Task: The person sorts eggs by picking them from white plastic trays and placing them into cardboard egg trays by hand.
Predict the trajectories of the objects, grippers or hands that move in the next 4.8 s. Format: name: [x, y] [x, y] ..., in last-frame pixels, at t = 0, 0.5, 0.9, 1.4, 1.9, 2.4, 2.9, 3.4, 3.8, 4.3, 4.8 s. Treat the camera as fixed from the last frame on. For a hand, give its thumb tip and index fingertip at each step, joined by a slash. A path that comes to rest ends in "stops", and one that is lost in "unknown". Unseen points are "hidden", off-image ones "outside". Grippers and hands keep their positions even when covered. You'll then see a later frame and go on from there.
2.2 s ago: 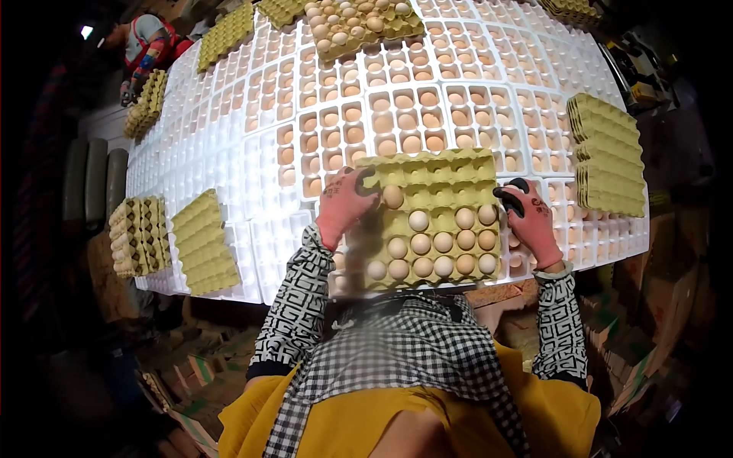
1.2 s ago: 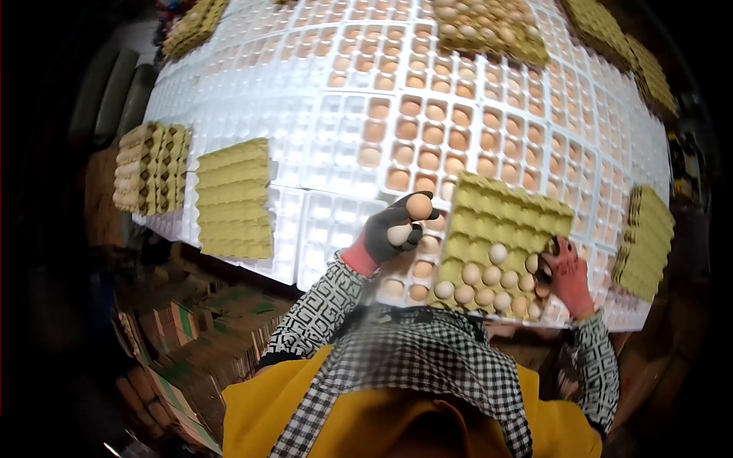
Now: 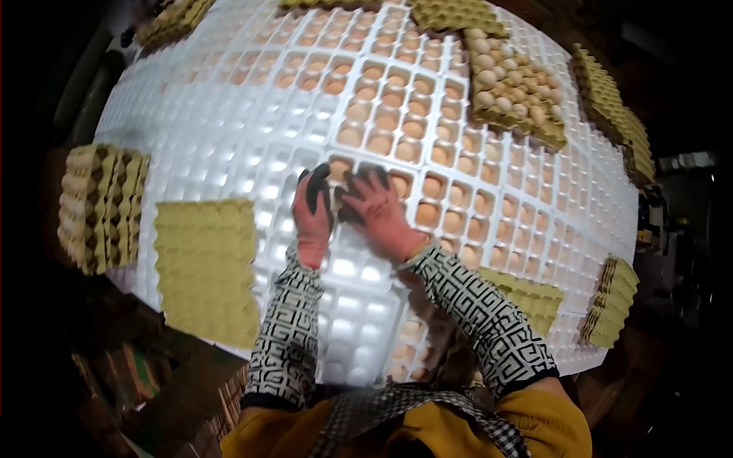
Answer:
handful of four eggs: hidden hidden hidden [441, 22] [456, 76] [470, 155] [506, 191] [492, 205] [486, 216] stops
left hand: [321, 189]/[321, 171] [379, 161]/[379, 140] [460, 45]/[458, 41] [451, 20]/[442, 18] [484, 43]/[483, 26] [459, 127]/[481, 135] [494, 192]/[495, 180] [477, 184]/[494, 189] [463, 205]/[481, 216] [474, 207]/[492, 222] [467, 200]/[495, 215]
right hand: [354, 217]/[351, 188] [519, 195]/[521, 182] [483, 77]/[505, 59] [478, 45]/[494, 48] [605, 158]/[599, 146] [599, 192]/[591, 175] [523, 204]/[540, 177] [567, 88]/[580, 91] [552, 82]/[562, 84] [569, 79]/[573, 83] [574, 76]/[571, 76]

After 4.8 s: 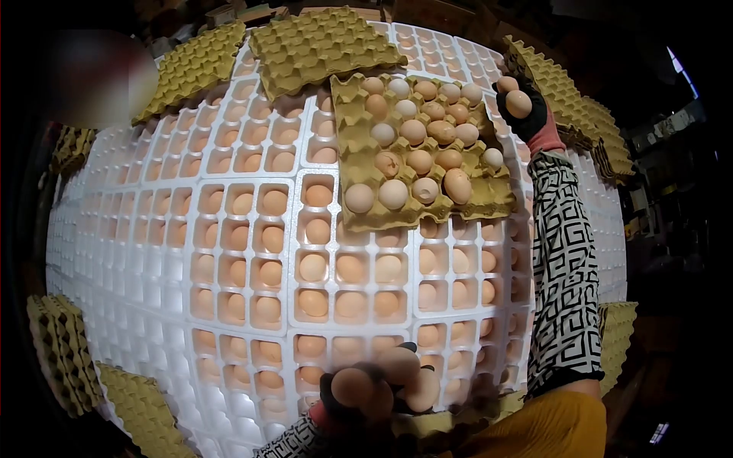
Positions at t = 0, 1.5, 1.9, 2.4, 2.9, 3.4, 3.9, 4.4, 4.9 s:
handful of four eggs: [385, 381] outside outside outside outside [372, 432] [353, 427] [356, 423] [371, 403]
handful of three eggs: [514, 97] outside hidden outside [444, 449] [448, 375] [400, 317] [412, 314] hidden
left hand: [346, 371]/[400, 368] outside outside outside outside [355, 433]/[368, 422] [339, 427]/[350, 420] [342, 424]/[350, 413] [360, 403]/[369, 394]
right hand: [511, 87]/[507, 88] outside unknown

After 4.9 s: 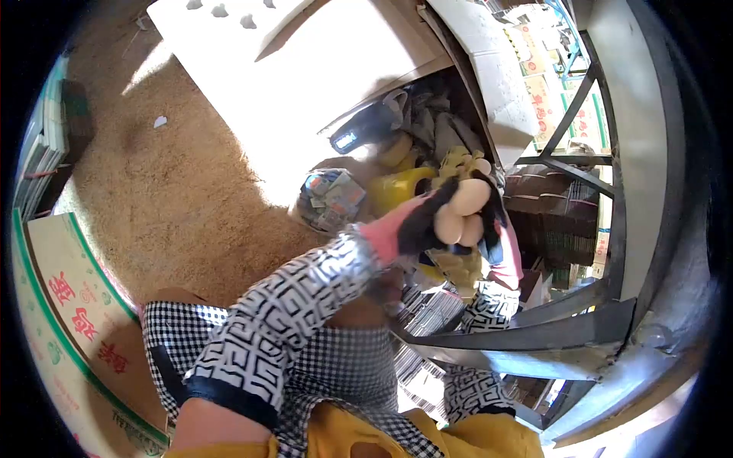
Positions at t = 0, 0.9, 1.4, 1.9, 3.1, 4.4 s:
partly filled cardboard egg tray: [458, 252] [458, 252] [458, 252] [458, 252] [462, 220] [464, 225]
handful of four eggs: [463, 214] [486, 170] [482, 184] [477, 200] stops
left hand: [472, 189]/[493, 193] [491, 173]/[472, 175] [492, 185]/[485, 175] [474, 204]/[482, 188] [451, 238]/[441, 212] [421, 217]/[408, 187]
right hand: [499, 204]/[493, 192] [502, 186]/[498, 181] [505, 178]/[504, 178] [541, 215]/[535, 202] [492, 249]/[491, 249] [484, 255]/[487, 252]

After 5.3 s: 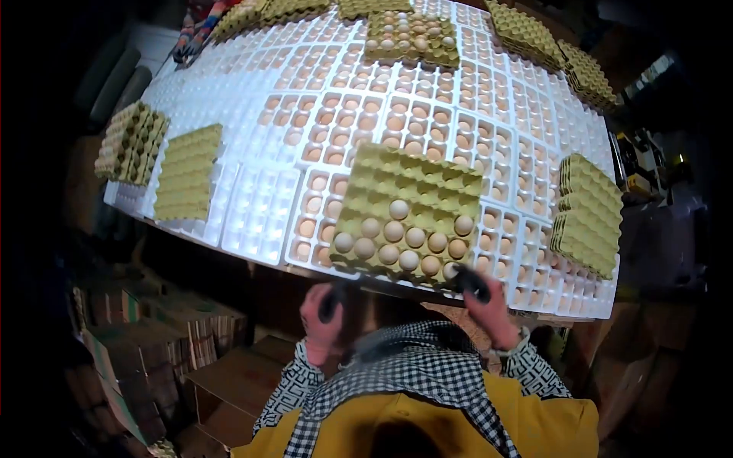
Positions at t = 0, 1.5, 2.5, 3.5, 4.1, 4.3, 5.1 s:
left hand: [339, 303]/[333, 285] [301, 176]/[304, 158] [339, 138]/[342, 126] [339, 206]/[356, 183] [374, 224]/[380, 206] [372, 225]/[379, 201] [255, 146]/[257, 129]
right hand: [460, 294]/[462, 271] [412, 200]/[430, 185] [427, 205]/[434, 194] [388, 246]/[411, 221] [424, 238]/[425, 220] [409, 256]/[404, 236] [269, 156]/[268, 143]

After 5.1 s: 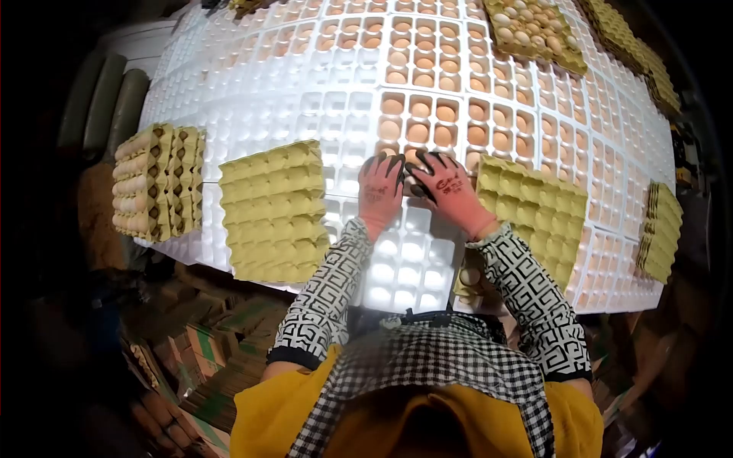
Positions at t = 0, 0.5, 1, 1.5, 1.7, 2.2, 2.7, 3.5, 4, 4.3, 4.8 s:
green cardboard egg tray: [529, 227] [529, 227] [529, 227] [529, 227] [529, 227] [529, 227] [529, 227] [543, 218] [635, 282] [637, 322] [663, 235]
pair of pale eggs: hidden hidden [500, 273] [497, 275] [495, 276] [350, 233] hidden hidden hidden hidden hidden
pair of pale eggs: hidden hidden [519, 266] [533, 282] [548, 277] [429, 236] hidden hidden hidden hidden hidden
left hand: [397, 179]/[396, 155] [469, 298]/[483, 277] [505, 270]/[499, 245] [495, 292]/[501, 277] [492, 297]/[494, 269] [366, 224]/[359, 212] [468, 288]/[473, 265] [523, 324]/[516, 293] [446, 291]/[449, 269] [448, 281]/[452, 259] [480, 297]/[484, 275]
right hand: [424, 195]/[418, 175] [507, 301]/[513, 278] [527, 280]/[530, 252] [537, 293]/[533, 280] [534, 297]/[548, 271] [428, 263]/[412, 249] [535, 298]/[546, 269] [596, 273]/[601, 263] [604, 333]/[612, 327] [615, 360]/[615, 348] [655, 263]/[655, 266]

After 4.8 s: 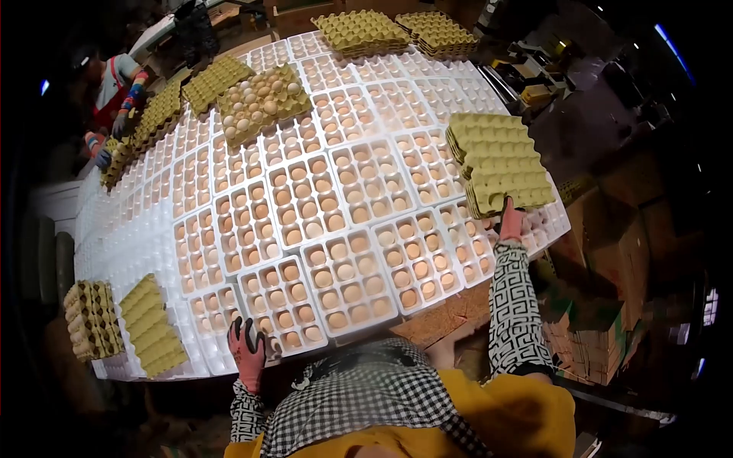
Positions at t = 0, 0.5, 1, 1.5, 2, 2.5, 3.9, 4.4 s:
green cardboard egg tray: [502, 164] [501, 160] [470, 179] [342, 236] [220, 297] hidden hidden hidden
green cardboard egg tray: [151, 326] [151, 326] [151, 326] [165, 322] [165, 268] [305, 254] [189, 279] [189, 279]
stack of empty cardboard egg trays: [493, 169] [494, 165] [455, 193] [333, 247] [319, 252] stops
left hand: [262, 340]/[249, 321] [264, 375]/[251, 360] [173, 371]/[159, 367] [146, 353]/[146, 349] [153, 328]/[150, 314] [281, 303]/[264, 290] [90, 311]/[90, 309] [67, 351]/[70, 345]
right hand: [506, 197]/[516, 198] [494, 196]/[494, 190] [493, 257]/[492, 241] [357, 312]/[356, 296] [208, 347]/[224, 312] [378, 281]/[394, 258] [88, 325]/[100, 309] [86, 325]/[93, 314]

